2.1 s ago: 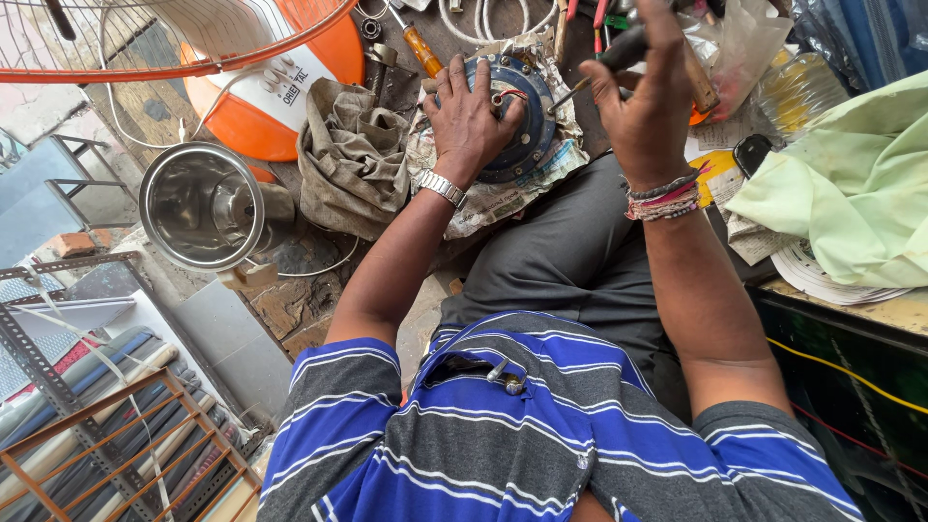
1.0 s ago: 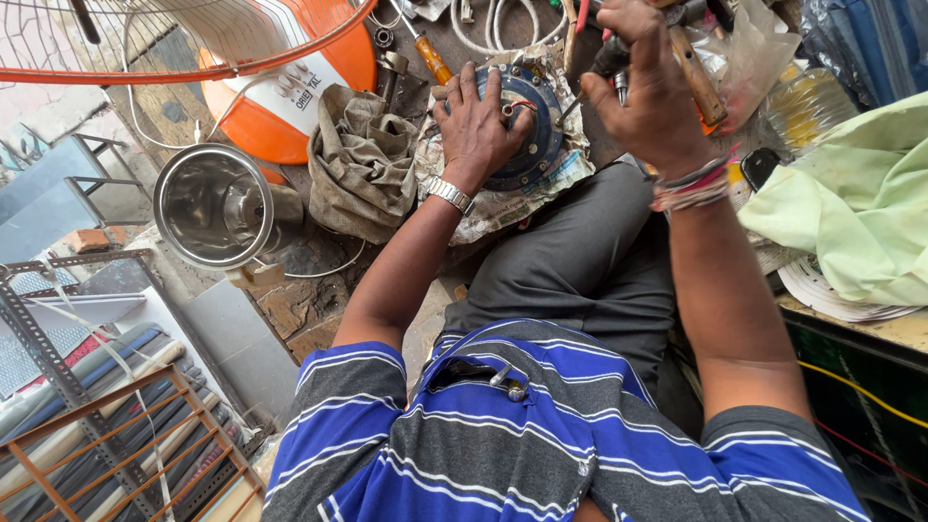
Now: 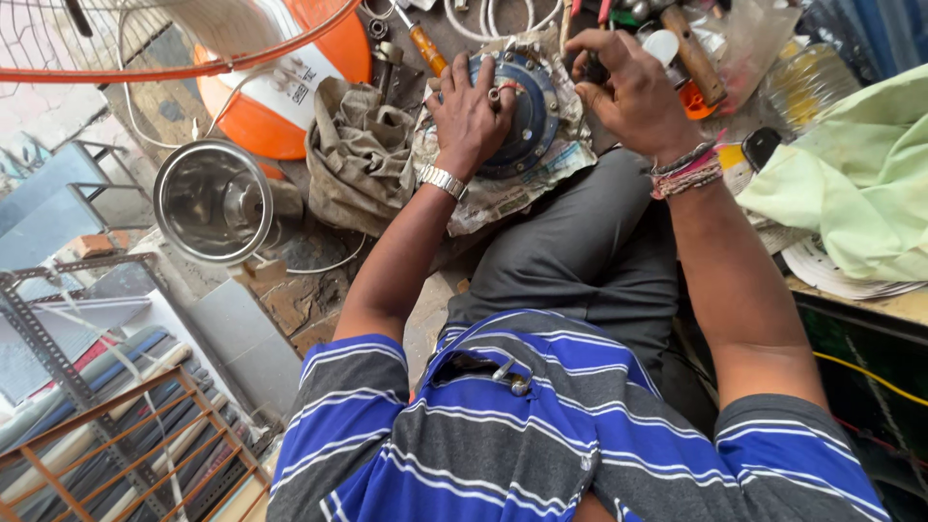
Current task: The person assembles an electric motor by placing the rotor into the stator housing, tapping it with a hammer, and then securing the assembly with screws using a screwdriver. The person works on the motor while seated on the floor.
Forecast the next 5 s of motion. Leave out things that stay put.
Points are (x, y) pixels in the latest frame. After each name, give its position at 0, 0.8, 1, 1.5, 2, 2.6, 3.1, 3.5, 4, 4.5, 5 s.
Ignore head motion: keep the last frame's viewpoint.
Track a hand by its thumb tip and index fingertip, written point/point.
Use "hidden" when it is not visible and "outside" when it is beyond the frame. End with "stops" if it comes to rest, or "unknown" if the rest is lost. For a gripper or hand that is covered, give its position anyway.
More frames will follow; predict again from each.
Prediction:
black-handled screwdriver: (592, 71) (609, 60) (607, 61) (594, 63) (594, 61) (597, 60) (598, 60) (590, 71) (591, 69) (583, 52) (583, 42)
right hand: (576, 87)/(582, 44) (596, 62)/(622, 18) (590, 65)/(612, 23) (576, 73)/(590, 28) (575, 73)/(591, 24) (580, 72)/(595, 25) (579, 71)/(590, 27) (572, 83)/(581, 45) (573, 81)/(581, 41) (582, 12)/(562, 26) outside/(580, 1)

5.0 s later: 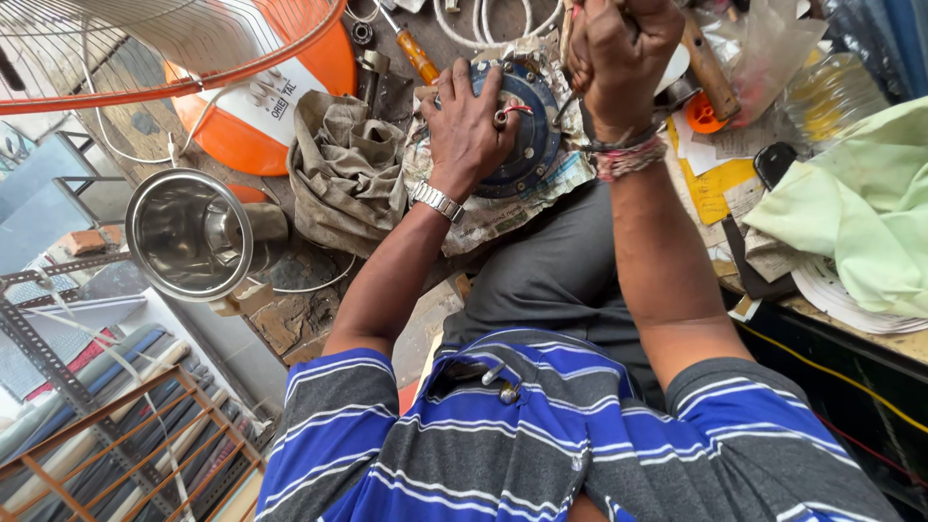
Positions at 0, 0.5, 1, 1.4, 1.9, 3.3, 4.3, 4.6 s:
black-handled screwdriver: (587, 70) (584, 89) (645, 107) (607, 66) (594, 56) hidden (557, 52) (557, 49)
left hand: (511, 116)/(491, 67) (511, 112)/(472, 73) (515, 112)/(492, 66) (508, 115)/(496, 77) (509, 114)/(497, 76) stops
right hand: (594, 2)/(584, 26) (597, 26)/(596, 41) (664, 42)/(662, 63) (611, 23)/(619, 22) (585, 21)/(590, 13) unknown

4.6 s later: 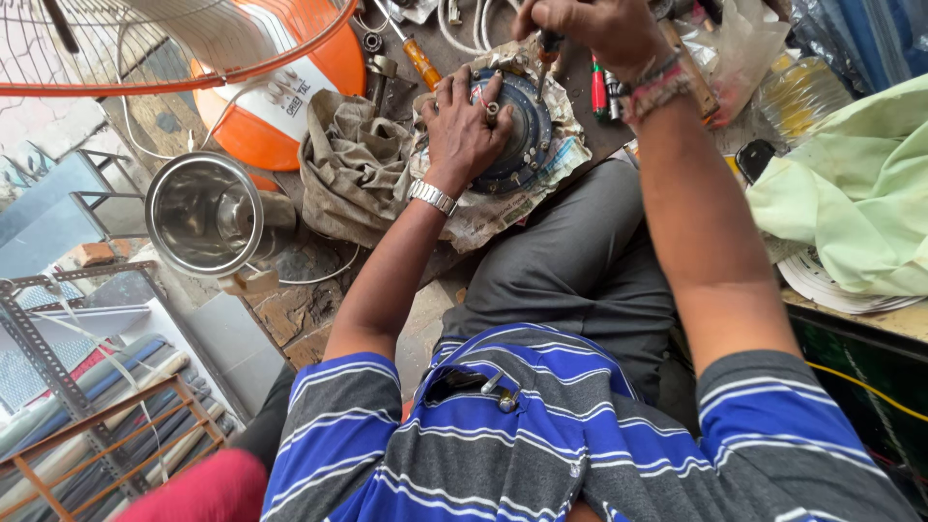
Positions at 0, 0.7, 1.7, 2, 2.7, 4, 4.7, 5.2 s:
black-handled screwdriver: (550, 43) (534, 28) (574, 34) (591, 35) (576, 35) (590, 32) (607, 55) (597, 52)
left hand: (505, 111)/(494, 72) (505, 113)/(495, 74) (505, 115)/(502, 79) (506, 115)/(503, 79) (510, 116)/(512, 80) (507, 117)/(509, 82) (502, 108)/(470, 51) (500, 105)/(484, 66)
right hand: (547, 11)/(530, 27) outside/(506, 19) (556, 35)/(552, 40) outside/(587, 10) outside/(564, 12) outside/(581, 3) (587, 22)/(594, 35) (587, 17)/(593, 21)

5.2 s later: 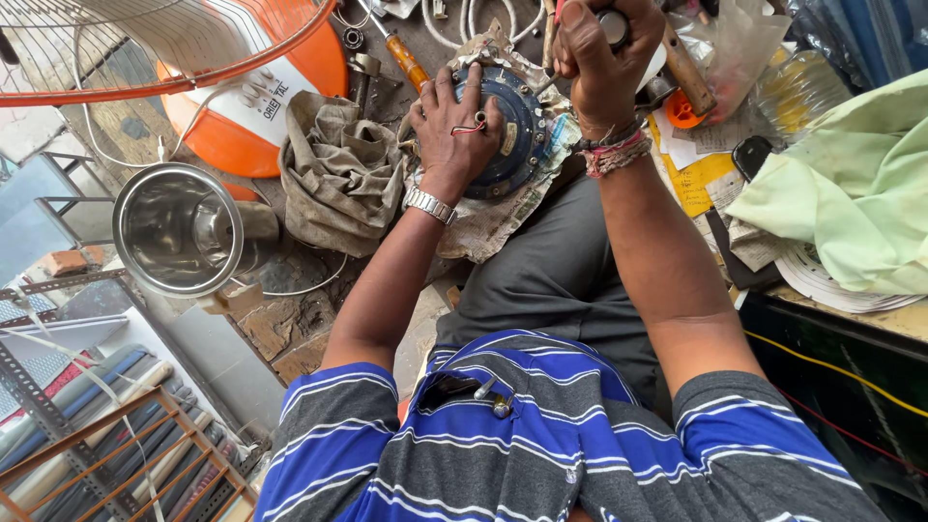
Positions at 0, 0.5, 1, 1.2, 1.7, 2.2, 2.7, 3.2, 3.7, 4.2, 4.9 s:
black-handled screwdriver: (587, 48) (570, 47) (557, 44) (559, 54) (560, 28) (548, 27) (584, 36) (549, 16) (573, 35) (555, 32) (592, 45)
left hand: (490, 103)/(473, 63) (493, 106)/(483, 63) (495, 108)/(486, 65) (493, 109)/(487, 66) (494, 106)/(492, 64) (490, 104)/(486, 61) (494, 108)/(488, 49) (488, 105)/(482, 55) (493, 106)/(496, 69) stops
right hand: (576, 12)/(582, 16) (563, 7)/(570, 3) (543, 25)/(538, 34) outside (551, 16)/(543, 33) outside outside outside outside/(563, 11) (566, 25)/(556, 48) outside

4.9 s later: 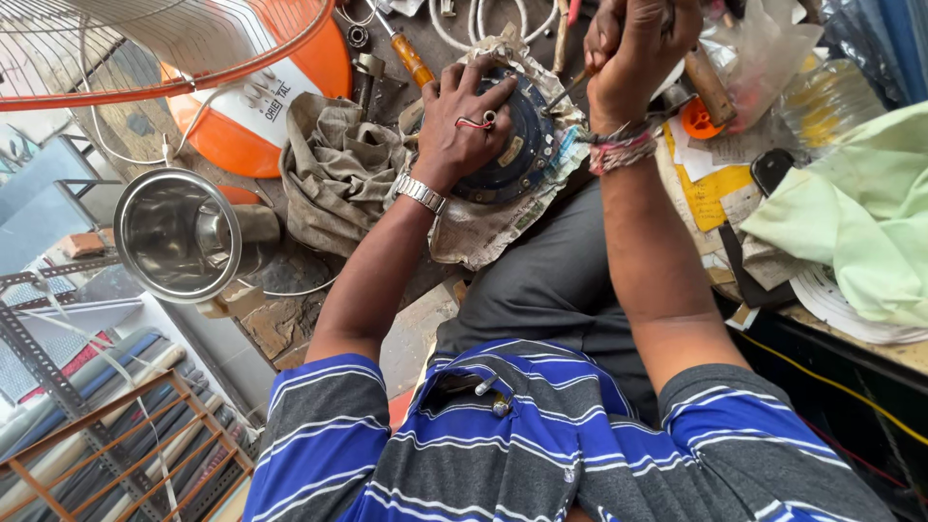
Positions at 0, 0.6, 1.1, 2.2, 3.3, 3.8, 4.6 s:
black-handled screwdriver: (603, 61) (561, 59) (569, 52) (570, 65) stops
right hand: outside/(627, 9) outside/(549, 17) outside/(553, 19) (560, 20)/(559, 45) (602, 16)/(600, 46) (598, 16)/(583, 42) (588, 19)/(574, 45)

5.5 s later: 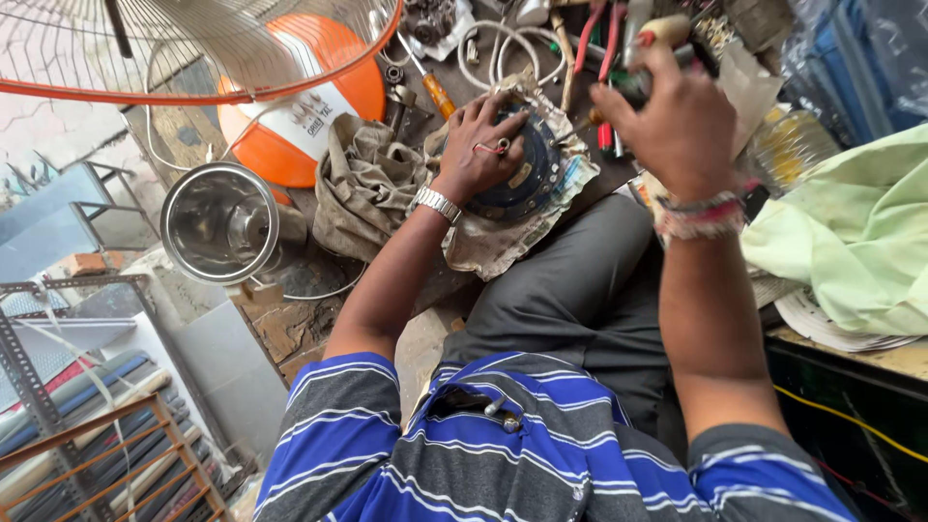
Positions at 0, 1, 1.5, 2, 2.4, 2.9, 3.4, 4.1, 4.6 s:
round blue electric motor: (510, 154) (500, 168) (489, 177) (490, 182) (495, 176) (499, 173) (503, 168) (505, 99) (488, 102)
black-handled screwdriver: (624, 96) (567, 132) (567, 132) (567, 132) (567, 132) (567, 132) (567, 132) hidden hidden
wooden-handled hammer: (670, 124) (670, 124) (670, 124) (670, 124) (670, 124) (661, 122) (659, 107) (687, 117) (530, 154)
left hand: (517, 147)/(524, 115) (505, 166)/(502, 155) (524, 145)/(518, 149) (508, 130)/(517, 160) (509, 205)/(452, 153) (517, 228)/(481, 153) (509, 213)/(495, 157) (511, 116)/(492, 73) (496, 83)/(468, 66)
right hand: (600, 97)/(636, 76) (510, 217)/(537, 160) (509, 219)/(537, 164) (509, 220)/(537, 166) (523, 200)/(544, 170) (665, 142)/(673, 125) (660, 128)/(685, 97) (652, 148)/(656, 137) (527, 161)/(522, 165)

